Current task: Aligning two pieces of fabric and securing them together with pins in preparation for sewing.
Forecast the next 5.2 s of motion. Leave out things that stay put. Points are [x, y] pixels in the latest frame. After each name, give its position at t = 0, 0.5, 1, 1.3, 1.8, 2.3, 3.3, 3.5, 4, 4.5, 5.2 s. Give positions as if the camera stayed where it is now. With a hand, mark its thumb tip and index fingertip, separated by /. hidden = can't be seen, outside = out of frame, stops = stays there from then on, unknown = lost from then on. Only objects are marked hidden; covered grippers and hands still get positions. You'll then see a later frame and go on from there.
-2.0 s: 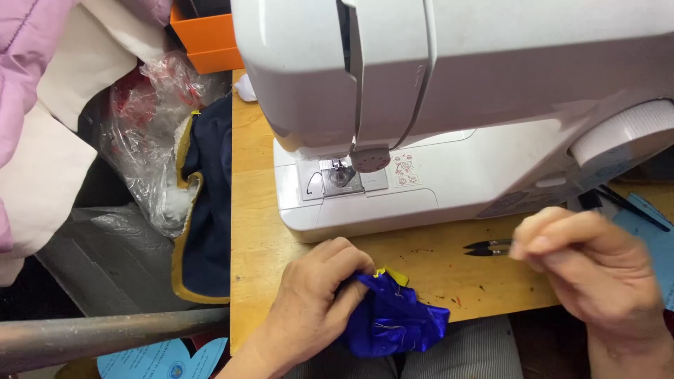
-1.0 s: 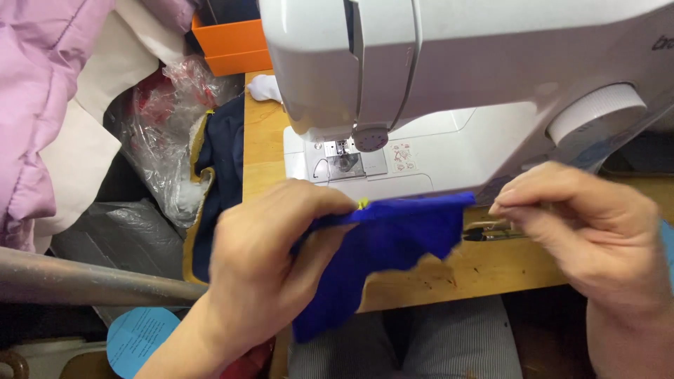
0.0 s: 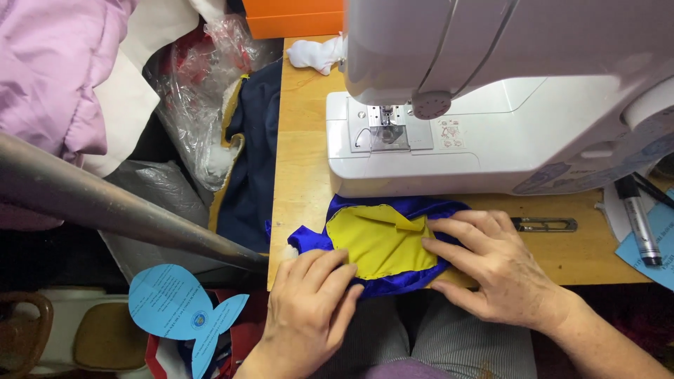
left hand: [359, 286]/[353, 269] [360, 271]/[353, 269] [370, 273]/[360, 263] [356, 272]/[349, 278] [358, 271]/[356, 276] [367, 273]/[368, 279] [326, 284]/[330, 290] [326, 283]/[333, 276] [336, 288]/[348, 267] [342, 284]/[346, 271] [357, 279]/[363, 273]
right hand: [427, 283]/[424, 241] [406, 276]/[385, 264] [385, 273]/[362, 245] [385, 272]/[363, 243] [386, 273]/[364, 242] [370, 277]/[371, 272] [371, 284]/[347, 256] [398, 272]/[362, 251] [364, 277]/[376, 283] [368, 281]/[366, 294] [378, 287]/[369, 274]

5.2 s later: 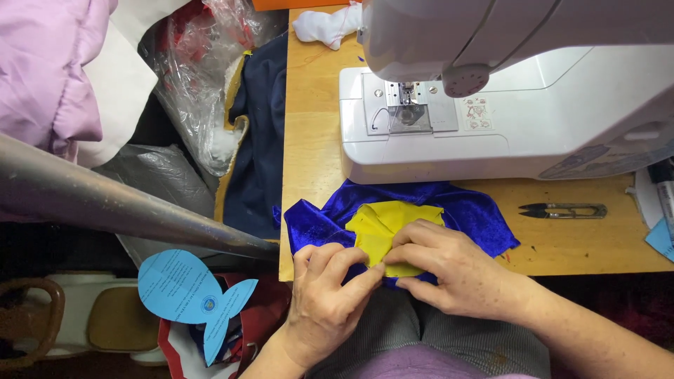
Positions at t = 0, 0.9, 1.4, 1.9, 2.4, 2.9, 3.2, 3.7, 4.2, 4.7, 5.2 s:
black metal thread snips: [562, 211] [562, 211] [562, 211] [562, 211] [562, 211] [562, 211] [562, 211] [561, 214] [559, 217] [445, 261] [408, 274]
left hand: [375, 273]/[382, 266] [376, 272]/[376, 270] [377, 276]/[367, 265] [352, 263]/[346, 253] [376, 264]/[375, 264] [376, 264]/[372, 268] [372, 265]/[370, 270] [393, 299]/[374, 260] [386, 272]/[393, 283] [386, 283]/[383, 282] [380, 277]/[384, 274]
right hand: [397, 280]/[387, 266] [394, 289]/[391, 258] [381, 264]/[382, 264] [393, 266]/[390, 271] [398, 264]/[392, 272] [400, 270]/[399, 281] [414, 273]/[406, 280] [531, 241]/[519, 238] [573, 220]/[557, 211] [436, 271]/[420, 242] [407, 281]/[407, 266]

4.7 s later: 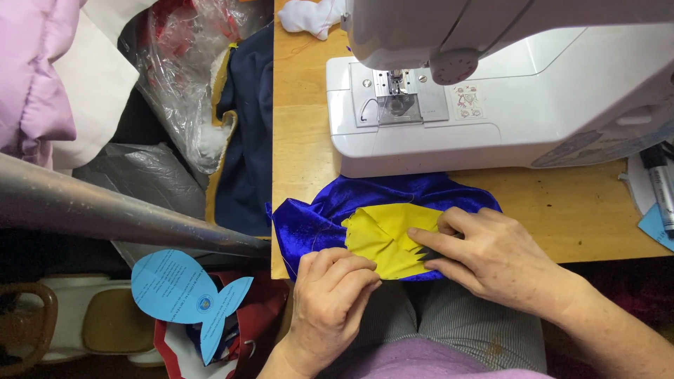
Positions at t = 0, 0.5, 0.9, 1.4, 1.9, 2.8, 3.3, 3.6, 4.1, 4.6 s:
blue satin fabric with yellow patch: [390, 230] [391, 224] [390, 223] [391, 221] [386, 223] [382, 233] [399, 234] [404, 231] [400, 241] [407, 238]
black metal thread snips: [438, 253] [401, 267] [391, 264] [381, 264] [439, 241] [448, 237] [499, 223] [490, 212] [481, 223] [512, 208]
left hand: [378, 277]/[374, 277] [371, 272]/[375, 268] [368, 268]/[372, 264] [365, 264]/[372, 263] [365, 276]/[355, 244] [329, 248]/[324, 244] [331, 238]/[336, 194] [336, 220]/[328, 222] [314, 182]/[323, 197] [331, 235]/[333, 192]
right hand: [429, 263]/[413, 235] [399, 275]/[399, 260] [390, 272]/[405, 266] [384, 272]/[396, 265] [425, 249]/[410, 217] [425, 231]/[418, 210] [466, 229]/[478, 209] [472, 224]/[479, 207] [448, 236]/[469, 191] [474, 234]/[498, 181]

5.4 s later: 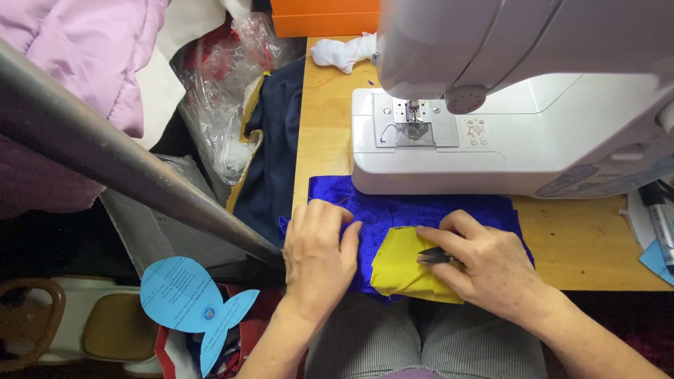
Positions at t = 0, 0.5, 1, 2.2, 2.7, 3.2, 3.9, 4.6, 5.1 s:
blue satin fabric with yellow patch: [415, 238] [417, 239] [410, 235] [417, 242] [420, 242] [416, 250] [412, 240] [397, 237] [394, 243]
black metal thread snips: [442, 257] [439, 250] [441, 246] [444, 239] [478, 248] [522, 259] [517, 248] [436, 251] [440, 246]
left hand: [356, 223]/[346, 225] [329, 227]/[327, 239] [268, 328]/[266, 322] [373, 285]/[370, 273] [389, 295]/[390, 295] [368, 249]/[365, 243] [347, 249]/[350, 261] [365, 255]/[349, 209] [378, 224]/[371, 231]
right hand: [426, 260]/[419, 230] [424, 251]/[417, 221] [426, 249]/[417, 219] [433, 243]/[420, 217] [451, 326]/[449, 293] [494, 252]/[486, 236] [487, 247]/[492, 251] [413, 255]/[418, 210] [414, 264]/[415, 211]

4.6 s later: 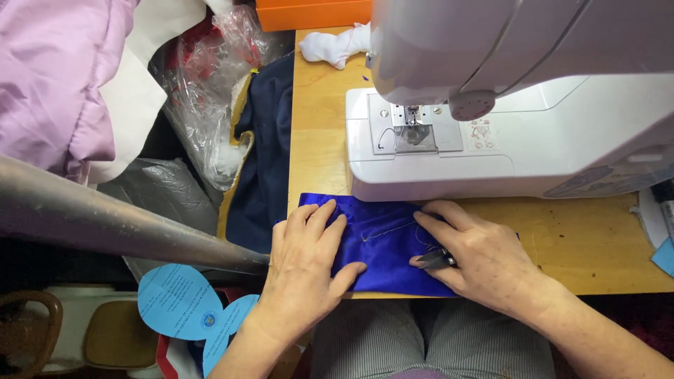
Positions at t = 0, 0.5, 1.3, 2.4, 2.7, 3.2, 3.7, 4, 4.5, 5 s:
black metal thread snips: [438, 259] [441, 254] [440, 256] [438, 256] [438, 255] [436, 255] [457, 242] [492, 227] [504, 300] [415, 289]
left hand: [362, 267]/[344, 219] [375, 234]/[368, 242] [370, 233]/[363, 239] [361, 252]/[353, 251] [360, 246]/[354, 253] [344, 250]/[340, 254] [329, 234]/[322, 244] [304, 213]/[306, 220] [342, 281]/[329, 287] [373, 268]/[364, 262]
right hand: [414, 264]/[417, 215] [415, 273]/[414, 216] [415, 274]/[414, 216] [413, 274]/[414, 216] [414, 274]/[415, 215] [414, 273]/[411, 216] [438, 239]/[440, 233] [456, 216]/[458, 216] [472, 276]/[474, 268] [401, 270]/[389, 257]

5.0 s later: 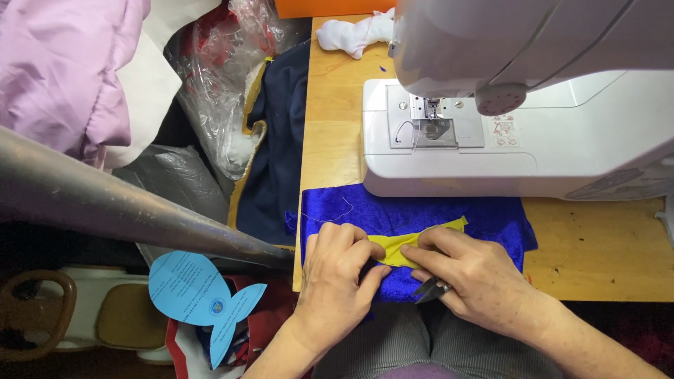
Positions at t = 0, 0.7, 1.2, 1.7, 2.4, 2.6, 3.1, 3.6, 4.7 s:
black metal thread snips: [432, 290] [435, 288] [436, 287] [433, 286] [431, 256] [437, 250] [442, 256] [426, 276] [436, 254]
left hand: [388, 266]/[379, 259] [385, 256]/[383, 260] [372, 269]/[377, 273] [378, 255]/[375, 264] [369, 261]/[367, 262] [360, 262]/[360, 263] [377, 289]/[371, 254] [389, 266]/[378, 268] [401, 270]/[389, 256]
right hand: [418, 269]/[405, 255] [417, 269]/[407, 256] [420, 269]/[410, 253] [399, 278]/[393, 255] [393, 262]/[395, 266] [408, 253]/[404, 261] [403, 263]/[397, 252] [415, 269]/[413, 274] [406, 258]/[401, 268]

